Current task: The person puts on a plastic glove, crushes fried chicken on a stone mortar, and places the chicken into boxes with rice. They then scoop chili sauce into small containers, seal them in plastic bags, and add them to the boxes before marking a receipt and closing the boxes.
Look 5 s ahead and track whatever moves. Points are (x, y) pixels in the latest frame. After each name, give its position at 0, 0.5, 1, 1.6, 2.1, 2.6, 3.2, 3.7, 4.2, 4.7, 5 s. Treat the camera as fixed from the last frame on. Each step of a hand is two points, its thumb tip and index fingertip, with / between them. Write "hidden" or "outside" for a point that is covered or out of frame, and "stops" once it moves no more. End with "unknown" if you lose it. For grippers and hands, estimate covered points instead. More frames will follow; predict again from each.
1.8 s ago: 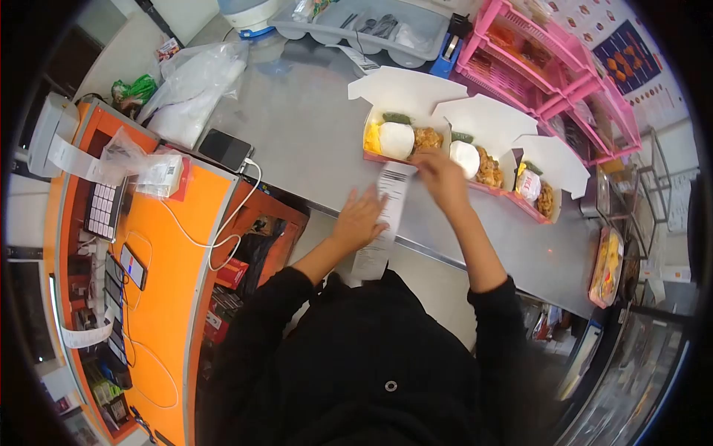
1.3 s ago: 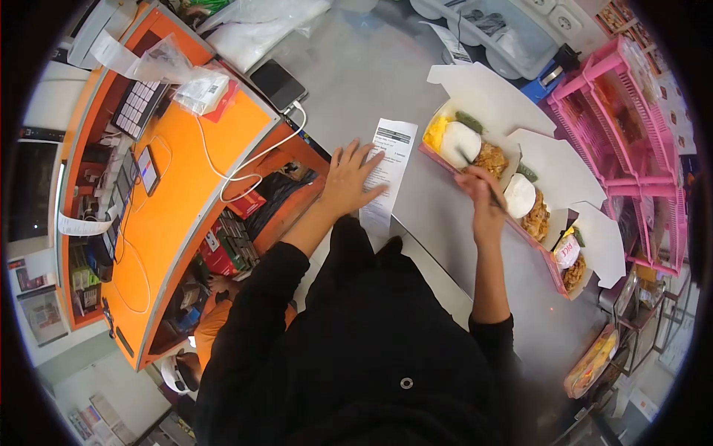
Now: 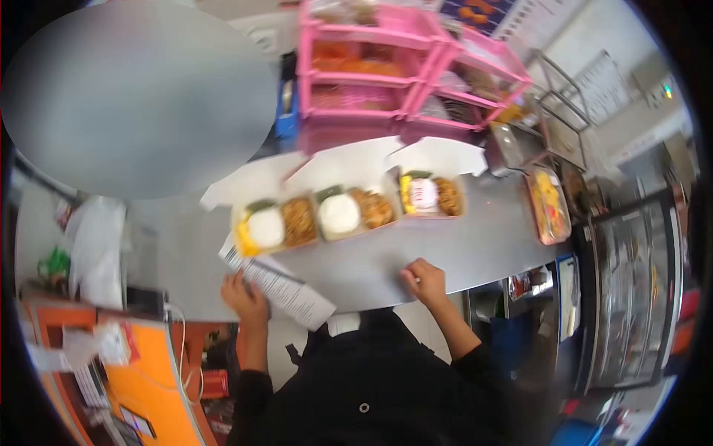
small clear zip bag: hidden (476, 85) (464, 76) (506, 117) (508, 229) (493, 234) (501, 248) (514, 235) (553, 220) (549, 226) (539, 234)
steel pan of chili sauce: (507, 151) (507, 151) (507, 151) (507, 151) (506, 152) (511, 199) (526, 205) stops
steel pan lid: (513, 145) (513, 145) (513, 145) (513, 145) (512, 147) (515, 189) (510, 193) (535, 216) (542, 216) stops
left hand: (253, 283)/(240, 271) (293, 303)/(275, 302) (489, 134)/(489, 122) (495, 123)/(493, 109) (499, 230)/(497, 231) (482, 229)/(481, 239) (491, 247)/(488, 251) (502, 235)/(499, 233) (531, 216)/(534, 213) (537, 237)/(525, 216) (526, 235)/(521, 208)
right hand: (406, 268)/(405, 264) (495, 129)/(495, 126) (462, 92)/(455, 88) (507, 121)/(498, 119) (512, 172)/(509, 174) (522, 233)/(518, 234) (513, 186)/(512, 181) (539, 213)/(535, 207) (554, 229)/(552, 220) (546, 226)/(542, 224) (537, 241)/(535, 240)

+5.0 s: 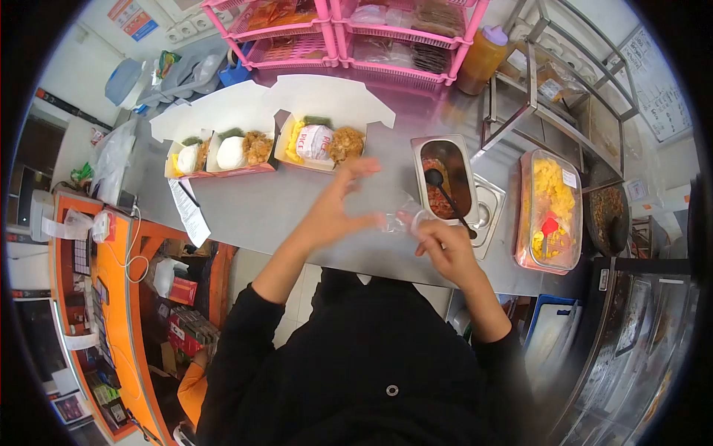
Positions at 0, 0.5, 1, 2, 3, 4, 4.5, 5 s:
small clear zip bag: (403, 220) (396, 225) (396, 228) (396, 214) (395, 215) (388, 215) (364, 206) (395, 188)
steel pan of chili sauce: (444, 180) (444, 180) (444, 180) (436, 188) (434, 188) (422, 186) stops
black plastic spoon: (449, 201) (449, 201) (449, 201) (448, 187) (441, 211) (437, 222) (452, 222) (466, 204)
left hand: (381, 214)/(376, 166) (402, 235)/(406, 206) (405, 240)/(409, 204) (410, 229)/(407, 193) (411, 232)/(405, 193) (406, 228)/(396, 195) (385, 216)/(372, 194) (398, 203)/(402, 172)
right hand: (419, 237)/(416, 234) (401, 239)/(396, 215) (405, 238)/(397, 217) (462, 207)/(463, 207) (450, 232)/(451, 226) (457, 243)/(455, 233) (472, 236)/(467, 231) (490, 221)/(486, 215)

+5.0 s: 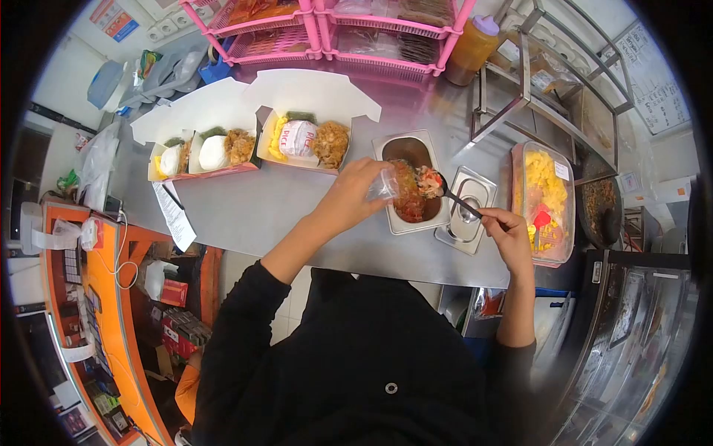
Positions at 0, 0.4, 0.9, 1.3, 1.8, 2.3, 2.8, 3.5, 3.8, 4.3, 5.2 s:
small clear zip bag: (382, 186) (415, 195) (414, 172) (411, 163) (401, 153) (351, 170) (212, 192) (208, 206) (181, 197) (188, 216) (150, 222)
black plastic spoon: (457, 200) (445, 198) (436, 181) (449, 166) (481, 162) (448, 211) stops
left hand: (386, 201)/(389, 169) (409, 207)/(431, 154) (420, 191)/(420, 157) (426, 179)/(420, 157) (415, 170)/(407, 151) (362, 183)/(344, 147) (193, 203)/(211, 196) (200, 204)/(199, 200) (176, 198)/(175, 188) (182, 214)/(192, 212) (143, 214)/(148, 215)
right hand: (482, 218)/(477, 211) (480, 206)/(472, 200) (466, 202)/(468, 199) (495, 194)/(496, 189) (524, 186)/(520, 180) (377, 176)/(367, 174) (221, 184)/(221, 186) (211, 203)/(216, 202) (191, 186)/(198, 184) (188, 207)/(191, 201) (153, 210)/(154, 210)

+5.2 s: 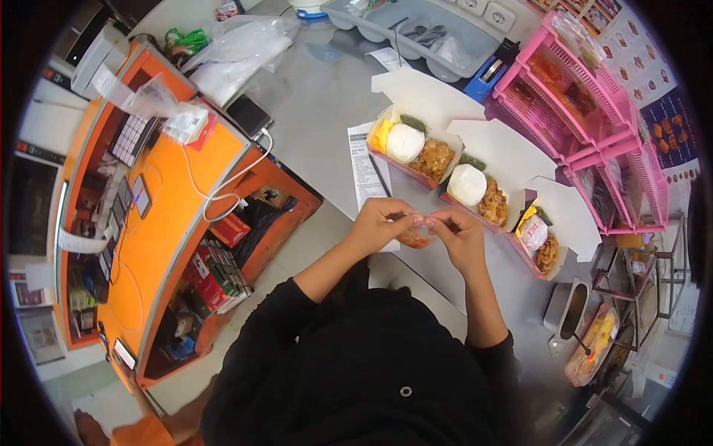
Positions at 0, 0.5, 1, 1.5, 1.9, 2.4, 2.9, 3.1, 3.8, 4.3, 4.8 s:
small clear zip bag: (416, 232) (396, 152) (396, 156) (402, 156) (403, 156) hidden hidden hidden hidden hidden hidden
packet of red-orange sauce: hidden hidden hidden hidden hidden (540, 116) (471, 141) (459, 135) (425, 144) (451, 169) (467, 203)
left hand: (419, 219)/(418, 223) (389, 144)/(386, 142) (387, 152)/(395, 146) (394, 162)/(398, 153) (393, 164)/(399, 152) (413, 141)/(420, 128) (428, 128)/(438, 114) (407, 122)/(415, 109) (391, 142)/(411, 126) (419, 179)/(434, 146) (385, 176)/(391, 145)
right hand: (428, 222)/(427, 221) (408, 154)/(408, 155) (401, 164)/(405, 166) (523, 109)/(522, 108) (521, 96)/(522, 95) (545, 115)/(543, 109) (484, 155)/(490, 131) (471, 153)/(469, 131) (459, 152)/(467, 126) (474, 169)/(470, 154) (472, 207)/(471, 200)

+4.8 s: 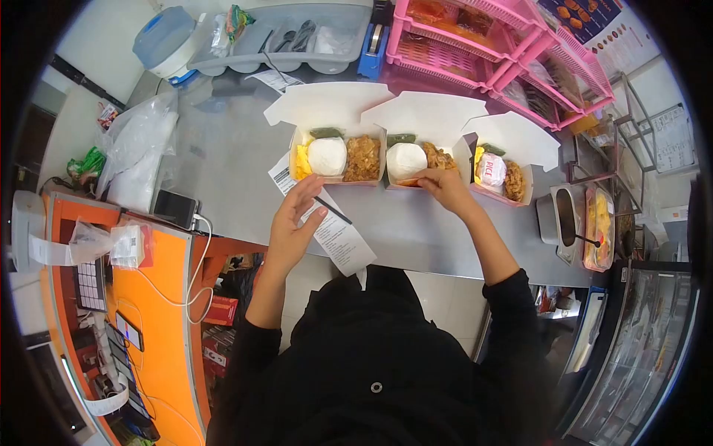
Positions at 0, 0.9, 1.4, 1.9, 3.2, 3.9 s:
packet of red-orange sauce: (414, 181) (432, 184) (432, 184) hidden hidden hidden
small clear zip bag: hidden hidden hidden (538, 67) (544, 70) (629, 214)
left hand: (324, 209)/(313, 175) (421, 226)/(431, 193) (459, 245)/(466, 211) (467, 185)/(468, 161) (540, 63)/(533, 63) (650, 200)/(643, 201)
right hand: (421, 182)/(417, 177) (617, 307)/(633, 327) (627, 234)/(636, 231) (543, 114)/(538, 111) (558, 80)/(557, 78) (644, 211)/(641, 209)

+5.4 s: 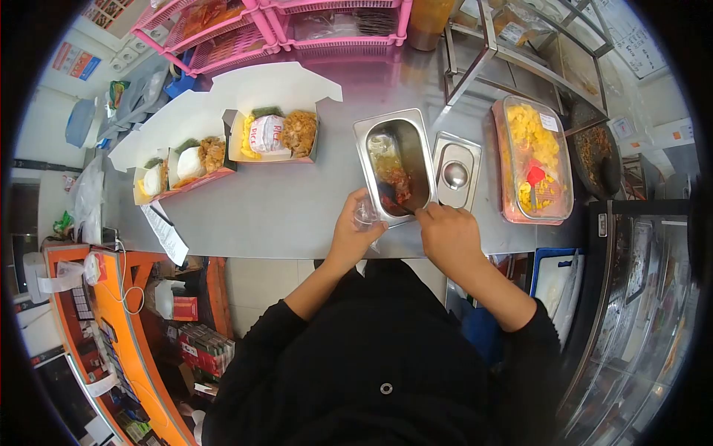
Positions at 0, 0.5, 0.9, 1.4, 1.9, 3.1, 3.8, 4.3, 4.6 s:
black plastic spoon: (409, 209) (422, 201) (422, 196) (438, 159) (434, 159) (411, 126) (409, 163) (410, 187) (410, 187)
small clear zip bag: (367, 212) (369, 208) (353, 194) (352, 159) (390, 155) (373, 129) (335, 132) (248, 198) (210, 218)
left hand: (386, 226)/(373, 190) (391, 220)/(377, 184) (375, 207)/(363, 173) (364, 177)/(347, 120) (390, 172)/(391, 100) (395, 141)/(386, 117) (353, 143)/(342, 135) (237, 211)/(228, 185) (193, 227)/(199, 216)
right hand: (427, 227)/(425, 222) (445, 217)/(439, 209) (449, 210)/(443, 204) (470, 178)/(461, 172) (472, 168)/(462, 163) (459, 140)/(461, 135) (437, 160)/(434, 151) (245, 184)/(244, 188) (203, 212)/(202, 213)

